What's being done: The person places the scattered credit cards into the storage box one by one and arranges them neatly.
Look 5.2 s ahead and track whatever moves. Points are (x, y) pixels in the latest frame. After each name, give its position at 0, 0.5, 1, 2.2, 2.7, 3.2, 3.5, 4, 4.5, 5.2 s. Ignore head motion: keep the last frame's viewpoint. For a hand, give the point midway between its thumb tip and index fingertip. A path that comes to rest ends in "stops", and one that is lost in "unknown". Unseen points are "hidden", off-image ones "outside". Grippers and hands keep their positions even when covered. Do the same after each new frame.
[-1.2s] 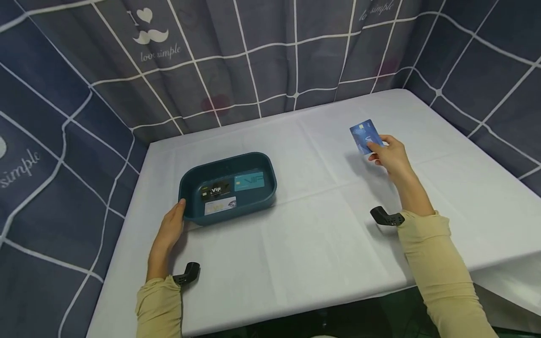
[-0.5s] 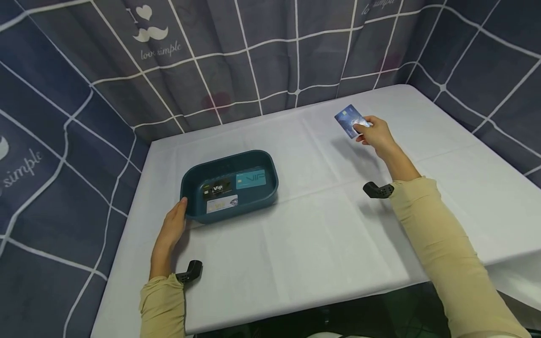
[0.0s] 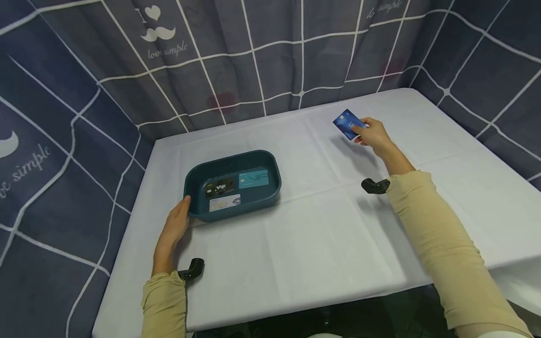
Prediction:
dark blue credit card: (350, 125) (337, 126) (313, 128) (270, 148) (261, 155) (252, 166) (253, 170) (250, 180) (249, 186) (251, 195)
right hand: (354, 123) (342, 124) (316, 126) (272, 145) (263, 153) (255, 164) (254, 168) (252, 178) (252, 185) (255, 192)

